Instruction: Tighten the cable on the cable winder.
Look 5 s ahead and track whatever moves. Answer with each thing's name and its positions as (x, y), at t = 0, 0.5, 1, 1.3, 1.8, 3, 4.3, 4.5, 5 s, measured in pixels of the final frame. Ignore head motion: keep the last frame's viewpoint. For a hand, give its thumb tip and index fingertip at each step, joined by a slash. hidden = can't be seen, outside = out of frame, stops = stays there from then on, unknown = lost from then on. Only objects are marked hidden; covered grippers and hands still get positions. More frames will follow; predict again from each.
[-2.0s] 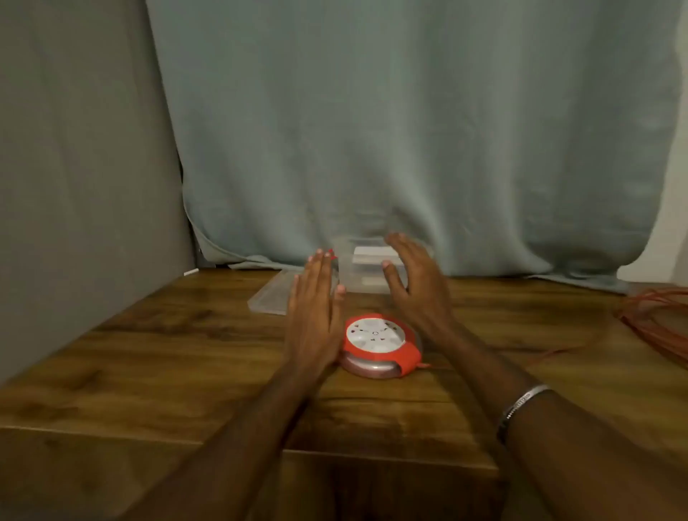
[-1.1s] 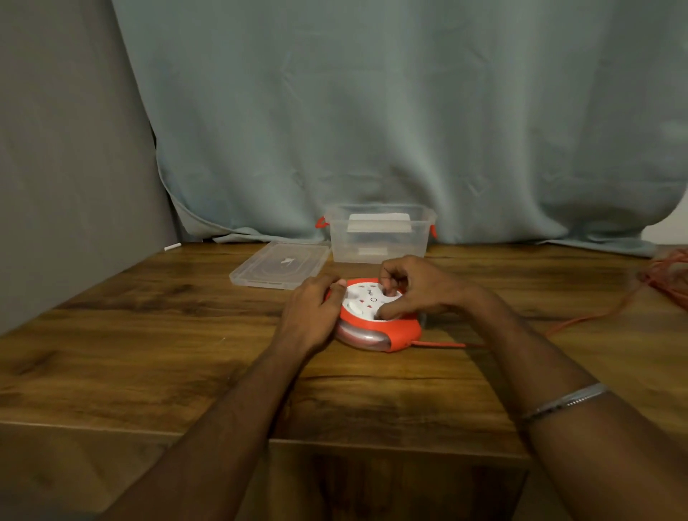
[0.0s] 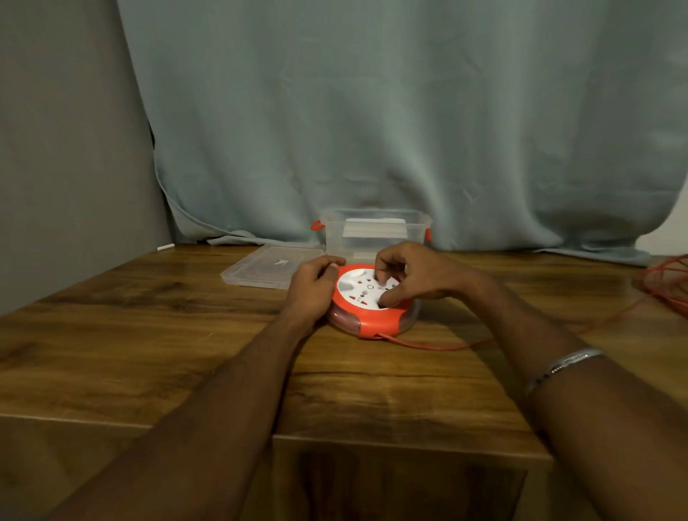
right hand: (383, 302)/(385, 285) (357, 286)/(389, 292) (393, 300)/(378, 267) (372, 303)/(388, 288) (374, 289)/(375, 279) (363, 290)/(385, 291) (355, 294)/(393, 294) (380, 291)/(379, 282) (393, 304)/(380, 277)

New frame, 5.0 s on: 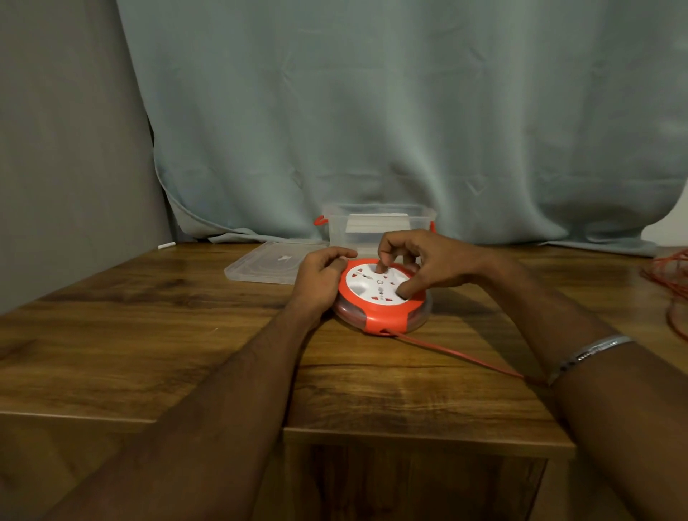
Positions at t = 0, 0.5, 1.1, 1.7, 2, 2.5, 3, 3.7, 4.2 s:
right hand: (401, 295)/(387, 269) (373, 295)/(407, 288) (408, 288)/(377, 270) (384, 296)/(392, 280) (368, 289)/(400, 286) (405, 288)/(379, 264) (398, 296)/(393, 270) (382, 282)/(399, 279) (410, 291)/(397, 257)

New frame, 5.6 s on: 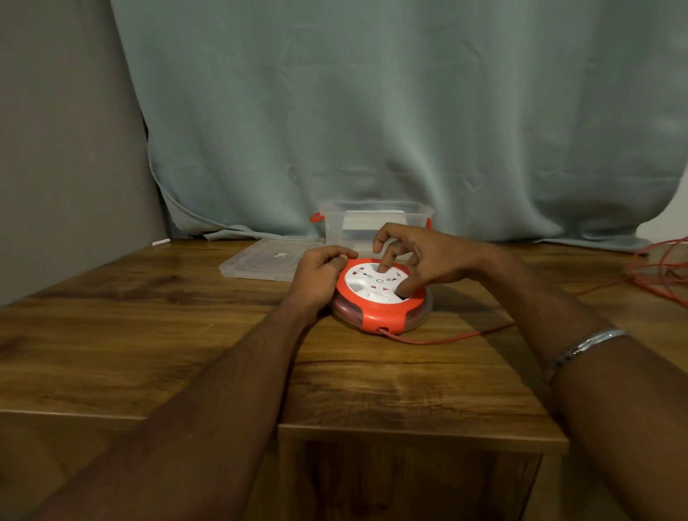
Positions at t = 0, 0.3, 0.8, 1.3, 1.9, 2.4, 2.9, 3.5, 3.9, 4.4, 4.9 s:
right hand: (402, 294)/(380, 256) (381, 296)/(389, 275) (360, 288)/(397, 291) (405, 290)/(377, 265) (392, 296)/(400, 273) (372, 287)/(407, 278) (388, 281)/(379, 268) (378, 282)/(392, 274) (379, 292)/(399, 278) (368, 278)/(379, 274) (402, 288)/(374, 249)

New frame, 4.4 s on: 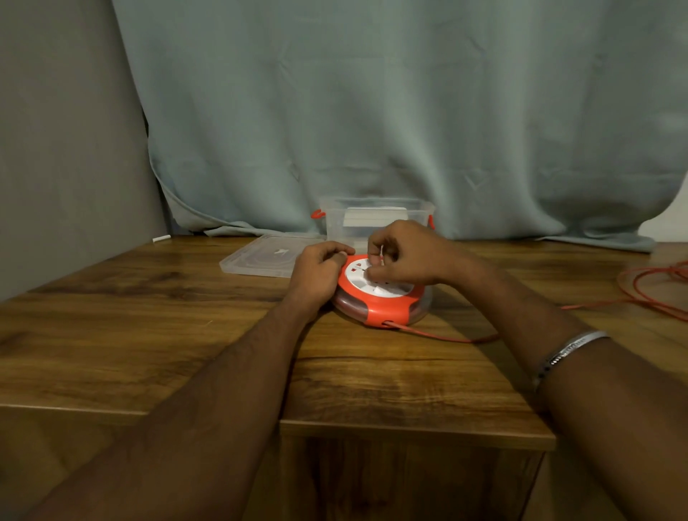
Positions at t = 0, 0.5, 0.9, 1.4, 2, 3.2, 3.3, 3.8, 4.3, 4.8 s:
right hand: (369, 275)/(380, 271) (403, 285)/(375, 246) (376, 290)/(390, 277) (388, 274)/(372, 258) (402, 287)/(373, 238) (407, 287)/(371, 226) (404, 288)/(375, 220) (367, 287)/(369, 259) (395, 278)/(368, 241) (404, 283)/(370, 219)

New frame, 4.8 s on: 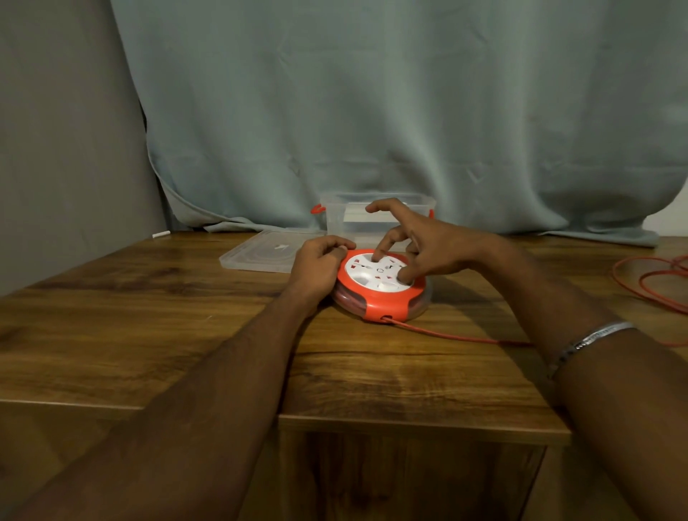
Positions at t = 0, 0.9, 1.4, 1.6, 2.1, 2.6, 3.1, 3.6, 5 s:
right hand: (405, 278)/(370, 213) (390, 271)/(369, 243) (405, 280)/(367, 229) (403, 280)/(363, 220) (400, 280)/(366, 222) (365, 278)/(397, 275) (416, 277)/(388, 257) (412, 283)/(390, 251) (412, 285)/(387, 245)

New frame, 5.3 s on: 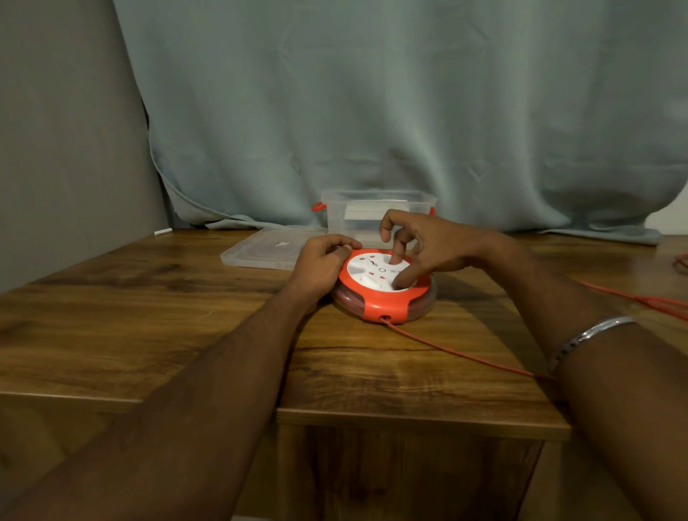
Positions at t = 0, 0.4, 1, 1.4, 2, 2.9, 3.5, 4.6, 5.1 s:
right hand: (396, 287)/(390, 250) (375, 275)/(398, 274) (412, 282)/(381, 241) (390, 283)/(381, 244) (361, 269)/(405, 269) (381, 280)/(390, 262) (371, 268)/(392, 268) (367, 274)/(407, 275) (401, 274)/(367, 257)

